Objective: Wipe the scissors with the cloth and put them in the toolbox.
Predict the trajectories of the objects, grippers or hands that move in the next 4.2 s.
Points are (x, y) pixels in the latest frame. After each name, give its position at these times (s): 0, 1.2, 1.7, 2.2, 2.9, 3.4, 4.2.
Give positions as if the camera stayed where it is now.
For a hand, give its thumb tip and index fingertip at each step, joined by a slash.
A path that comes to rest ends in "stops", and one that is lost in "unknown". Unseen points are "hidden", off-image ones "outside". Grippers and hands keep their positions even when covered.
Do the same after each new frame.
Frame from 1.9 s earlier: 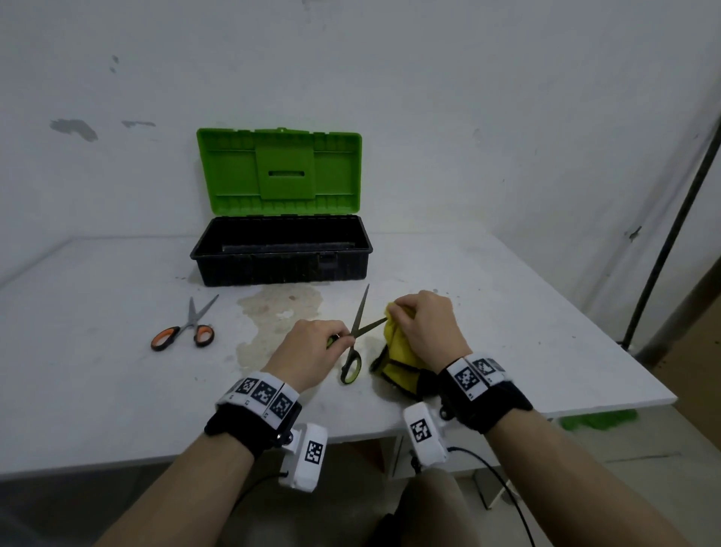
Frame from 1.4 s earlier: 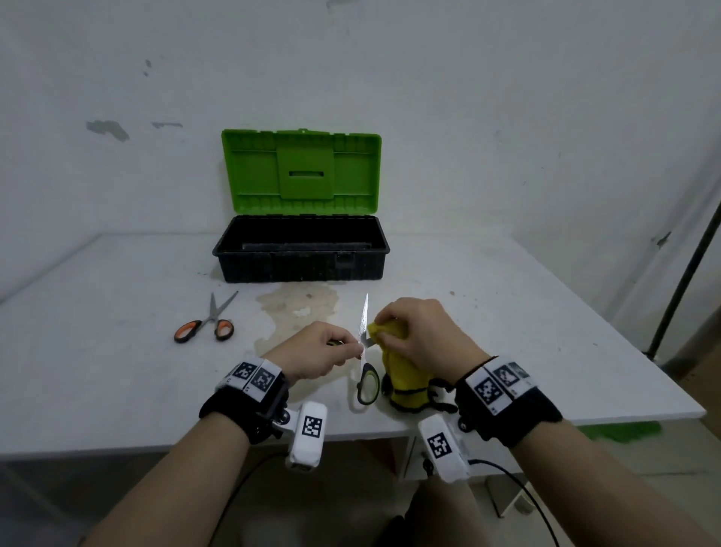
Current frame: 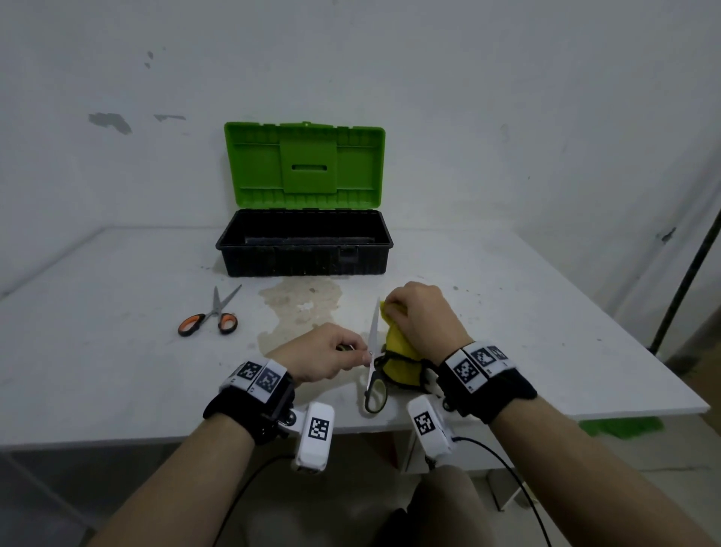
green-and-black handled scissors: (373, 358) (361, 335) (354, 343) (361, 345) (357, 351) (362, 333) (363, 323)
yellow cloth with black trim: (401, 354) (389, 374) (388, 382) (392, 378) (397, 386) (391, 384) (389, 381)
left hand: (371, 355)/(368, 365) (359, 325)/(360, 341) (356, 330)/(360, 341) (359, 336)/(368, 333) (354, 345)/(359, 339) (366, 329)/(371, 332) (365, 319)/(371, 318)
right hand: (390, 305)/(387, 311) (366, 325)/(365, 328) (359, 346)/(359, 347) (364, 343)/(362, 344) (357, 356)/(358, 356) (367, 337)/(367, 340) (366, 324)/(364, 328)

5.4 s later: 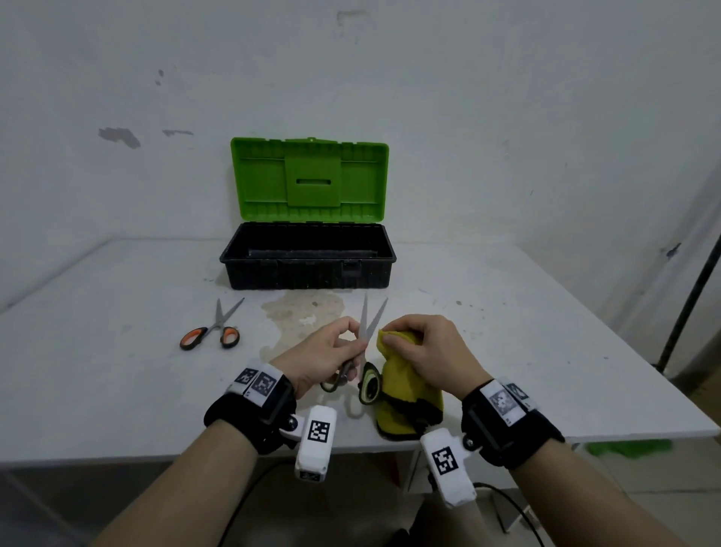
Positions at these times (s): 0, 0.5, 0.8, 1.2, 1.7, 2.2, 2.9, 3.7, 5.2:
green-and-black handled scissors: (363, 347) (358, 351) (361, 340) (370, 340) (371, 344) (367, 340) (368, 343) (362, 342) (358, 363)
yellow cloth with black trim: (406, 383) (414, 387) (412, 376) (395, 383) (395, 397) (411, 372) (395, 384) (412, 374) (405, 381)
left hand: (367, 339)/(363, 344) (359, 350)/(357, 357) (360, 341)/(359, 347) (368, 345)/(370, 349) (368, 344)/(371, 349) (365, 342)/(365, 347) (367, 343)/(371, 344) (360, 345)/(361, 349) (353, 367)/(355, 361)
right hand: (385, 335)/(383, 333) (409, 350)/(404, 328) (405, 331)/(403, 325) (383, 334)/(379, 327) (383, 348)/(373, 335) (402, 323)/(394, 315) (383, 332)/(378, 335) (408, 312)/(405, 313) (388, 322)/(384, 326)

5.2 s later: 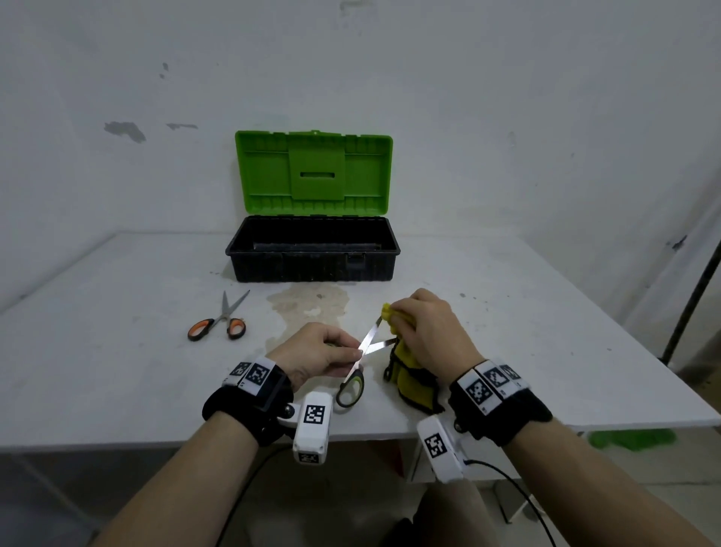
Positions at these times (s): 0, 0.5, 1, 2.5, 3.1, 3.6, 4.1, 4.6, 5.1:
green-and-black handled scissors: (363, 353) (363, 350) (367, 343) (362, 363) (365, 349) (363, 350) (364, 342) (368, 339) (370, 337)
yellow cloth with black trim: (410, 370) (410, 367) (412, 358) (400, 386) (403, 383) (395, 383) (390, 394) (385, 405) (398, 383)
left hand: (359, 356)/(360, 351) (360, 353)/(360, 346) (366, 347)/(367, 340) (365, 341)/(367, 343) (365, 346)/(373, 342) (376, 339)/(379, 344) (378, 337)/(382, 340) (371, 334)/(375, 336) (369, 331)/(377, 336)
right hand: (393, 312)/(389, 316) (396, 309)/(389, 311) (400, 300)/(394, 305) (371, 347)/(364, 347) (374, 342)/(370, 344) (377, 346)/(377, 344) (377, 368)/(380, 367) (377, 369)/(375, 368) (383, 337)/(389, 346)

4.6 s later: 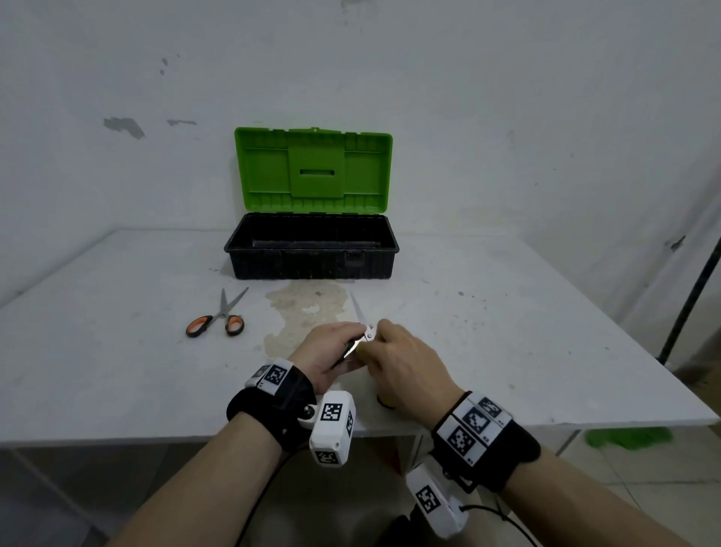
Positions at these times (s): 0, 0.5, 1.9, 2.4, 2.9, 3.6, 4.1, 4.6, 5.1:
green-and-black handled scissors: (366, 336) (368, 334) (361, 317) (380, 294) (362, 284) (377, 222) (316, 222) hidden hidden
yellow cloth with black trim: (383, 401) (396, 380) (436, 332) stops
left hand: (369, 332)/(373, 333) (367, 329)/(375, 333) (353, 309)/(363, 314) (350, 309)/(356, 311) (356, 313)/(357, 316) (298, 244)/(301, 241) (228, 239)/(225, 239) (235, 246)/(233, 241) (232, 243)/(231, 242)
right hand: (375, 366)/(373, 365) (381, 334)/(387, 343) (387, 320)/(388, 320) (399, 311)/(398, 323) (374, 300)/(373, 305) (373, 241)/(387, 254) (313, 229)/(330, 232) (293, 254)/(309, 252) (298, 239)/(311, 242)

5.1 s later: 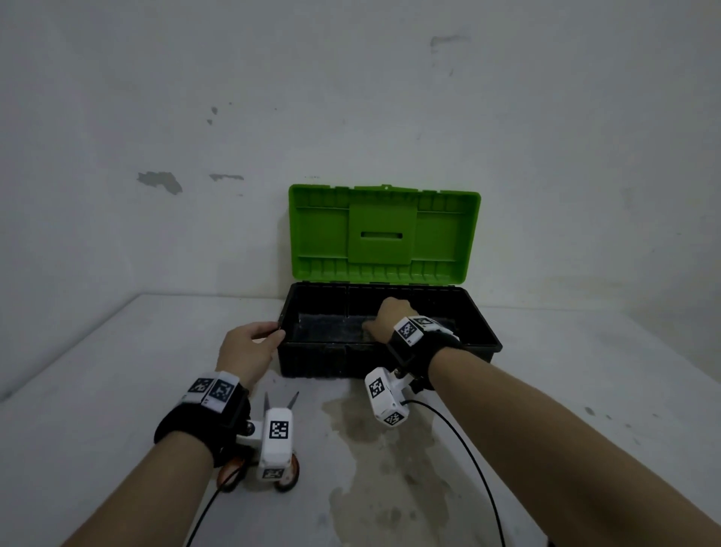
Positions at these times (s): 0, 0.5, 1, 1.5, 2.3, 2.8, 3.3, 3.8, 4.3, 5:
orange-and-black handled scissors: (264, 449) (264, 449) (272, 455) (380, 504) outside outside outside outside outside outside
left hand: (280, 331)/(277, 326) (280, 413)/(272, 400) (248, 466)/(244, 465) (352, 499)/(368, 504) outside (502, 544)/outside (509, 544)/outside outside (515, 540)/outside (530, 546)/outside
right hand: (364, 326)/(382, 332) (476, 425)/(478, 426) (608, 494)/(616, 488) (604, 477)/(581, 482) outside outside outside outside/(529, 541) (574, 536)/(557, 515) (558, 542)/(549, 532)

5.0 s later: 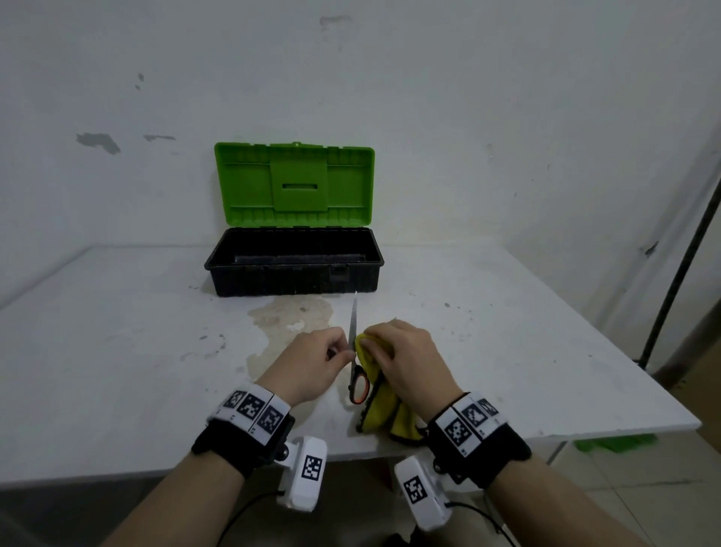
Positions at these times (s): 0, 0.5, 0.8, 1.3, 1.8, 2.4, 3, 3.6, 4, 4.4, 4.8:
orange-and-black handled scissors: (353, 352) (351, 353) (353, 350) (357, 354) (357, 346) (362, 329) (345, 330) (342, 341) (339, 334) (338, 330) (342, 338)
yellow cloth with black trim: (384, 395) (391, 387) (383, 395) (385, 393) (388, 393) (378, 387) (373, 392) (378, 404) (371, 402) (360, 396) (380, 369)
left hand: (354, 349)/(345, 359) (353, 352)/(343, 364) (358, 348)/(346, 362) (358, 356)/(351, 366) (354, 351)/(345, 341) (349, 323)/(356, 322) (336, 317)/(346, 322) (342, 327)/(345, 328) (337, 324)/(332, 331) (332, 321)/(339, 335) (336, 329)/(341, 340)
right hand: (365, 340)/(364, 339) (375, 331)/(378, 328) (361, 346)/(371, 333) (382, 338)/(376, 335) (378, 337)/(372, 337) (377, 327)/(376, 318) (365, 338)/(364, 327) (364, 350)/(361, 341) (359, 352)/(357, 343) (352, 342)/(350, 331) (388, 312)/(383, 311)

